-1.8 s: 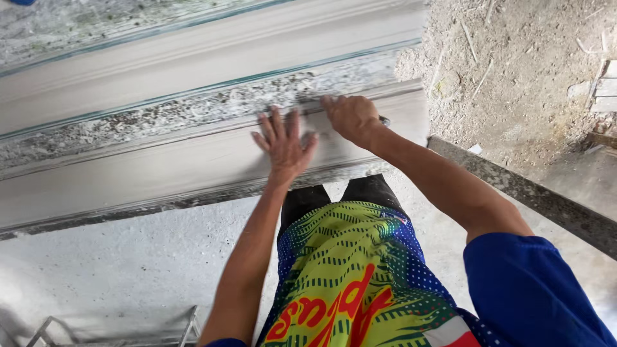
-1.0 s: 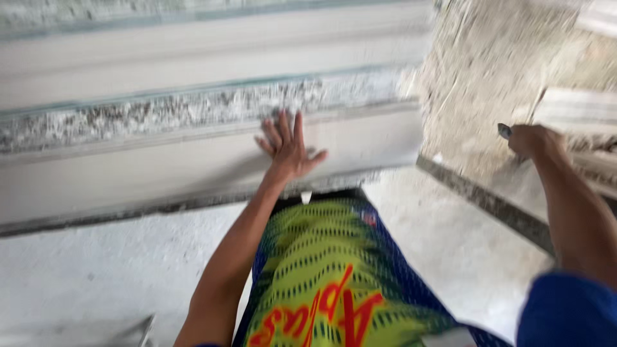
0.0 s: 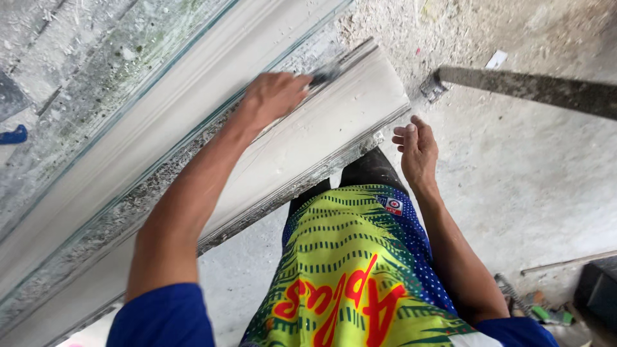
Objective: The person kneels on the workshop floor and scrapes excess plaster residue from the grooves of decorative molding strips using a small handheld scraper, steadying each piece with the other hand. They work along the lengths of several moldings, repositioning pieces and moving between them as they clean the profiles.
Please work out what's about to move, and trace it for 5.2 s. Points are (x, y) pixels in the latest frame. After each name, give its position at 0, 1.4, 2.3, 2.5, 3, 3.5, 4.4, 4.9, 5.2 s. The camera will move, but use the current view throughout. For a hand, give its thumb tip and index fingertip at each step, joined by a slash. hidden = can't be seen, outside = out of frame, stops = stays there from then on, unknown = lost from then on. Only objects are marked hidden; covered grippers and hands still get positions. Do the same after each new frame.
small dark-handled scraper knife: (316, 79) (334, 41) (323, 52) (331, 33) (238, 94) (197, 117) (163, 137) (128, 121) (177, 112)
left hand: (299, 96)/(302, 82) (319, 59)/(316, 56) (242, 149)/(209, 150) (215, 173)/(185, 206) (229, 164)/(186, 196) (230, 161)/(183, 196) (224, 156)/(183, 191) (223, 149)/(185, 181) (152, 195)/(117, 241)
right hand: (412, 128)/(412, 119) (425, 122)/(424, 118) (327, 59)/(316, 45) (326, 44)/(319, 32) (233, 113)/(234, 106) (201, 133)/(207, 121) (166, 152)/(171, 140) (143, 159)/(150, 141) (181, 129)/(175, 130)

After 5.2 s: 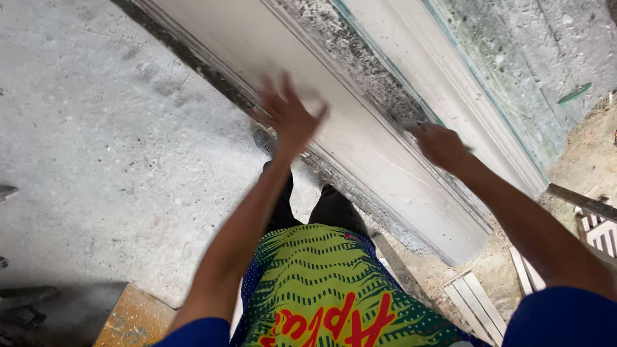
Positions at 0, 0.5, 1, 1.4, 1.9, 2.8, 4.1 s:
small dark-handled scraper knife: (434, 138) (376, 56) (363, 29) (370, 37) (349, 8) outside outside
left hand: (329, 97)/(281, 65) (289, 64)/(223, 12) (291, 64)/(221, 14) (299, 66)/(230, 19) (304, 66)/(238, 22) outside outside
right hand: (412, 134)/(401, 122) (357, 60)/(341, 47) (336, 39)/(319, 31) (339, 44)/(318, 26) (314, 10)/outside outside outside

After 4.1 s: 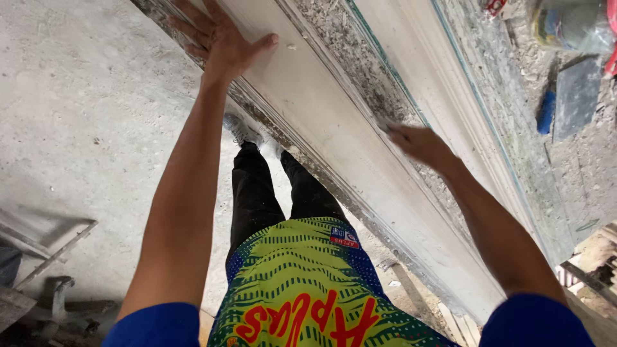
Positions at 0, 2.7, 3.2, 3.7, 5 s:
small dark-handled scraper knife: (400, 132) outside outside outside hidden
left hand: (270, 41)/outside (276, 43)/outside (214, 29)/(225, 8) outside outside
right hand: (389, 137)/(384, 129) outside outside outside unknown

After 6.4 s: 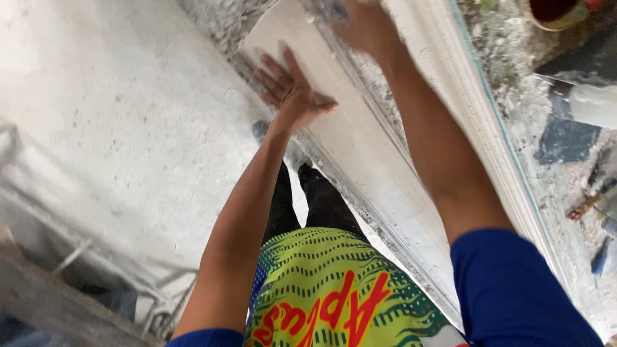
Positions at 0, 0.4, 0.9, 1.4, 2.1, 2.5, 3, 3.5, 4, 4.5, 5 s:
small dark-handled scraper knife: (342, 13) (397, 82) (396, 111) (355, 145) (409, 195) (385, 163) (459, 260) (463, 263) (485, 297) (491, 307) (504, 325)
left hand: (347, 102)/(279, 41) (337, 108)/(273, 52) (318, 113)/(258, 59) (291, 146)/(257, 95) (279, 93)/(266, 90) (365, 86)/(367, 65) (387, 144)/(398, 123) (417, 177)/(439, 157) (452, 233)/(488, 220) (466, 256)/(506, 240) (491, 296)/(531, 287)
right hand: (339, 39)/(348, 10) (385, 86)/(390, 97) (392, 107)/(389, 122) (376, 123)/(367, 122) (423, 189)/(413, 184) (402, 161)/(397, 159) (478, 254)/(465, 250) (477, 258)/(468, 253) (510, 298)/(496, 293) (507, 308)/(499, 303) (522, 325)/(511, 318)

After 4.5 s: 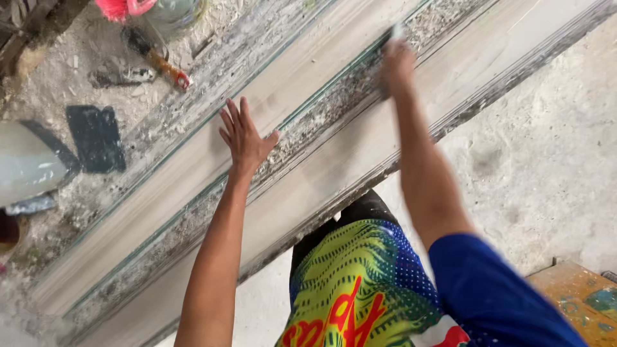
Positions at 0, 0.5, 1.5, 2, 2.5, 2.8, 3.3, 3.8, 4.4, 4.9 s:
small dark-handled scraper knife: (390, 58) (444, 13) outside outside outside outside outside (574, 51) (519, 68) (255, 227)
left hand: (279, 134)/(241, 96) (349, 82)/(320, 29) (395, 43)/outside (395, 45)/outside (397, 40)/outside (395, 40)/outside (392, 45)/(368, 8) (383, 133)/(346, 136) (370, 176)/(346, 166) (304, 294)/(288, 303)
right hand: (388, 33)/(386, 41) outside outside outside outside outside outside (569, 53)/(575, 44) (504, 64)/(507, 37) (258, 239)/(247, 225)

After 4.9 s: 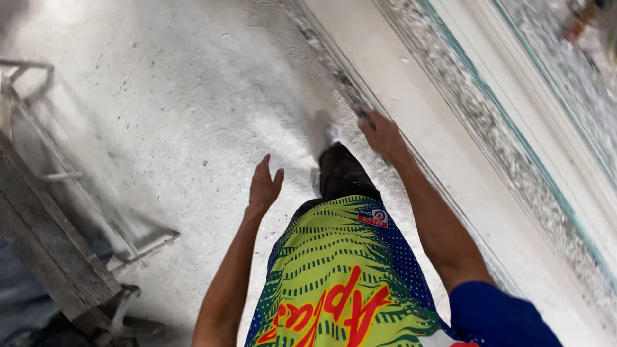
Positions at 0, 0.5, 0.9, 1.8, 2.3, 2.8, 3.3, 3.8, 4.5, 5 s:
small dark-handled scraper knife: (368, 118) outside outside outside outside outside outside outside (499, 74) (544, 150)
left hand: (285, 167)/(269, 148) (216, 109)/(199, 102) (157, 21)/(143, 15) outside outside outside outside outside (314, 51)/outside (423, 167)/(400, 122)
right hand: (359, 121)/(366, 108) outside outside outside outside outside outside outside (491, 73)/(497, 73) (541, 151)/(543, 147)

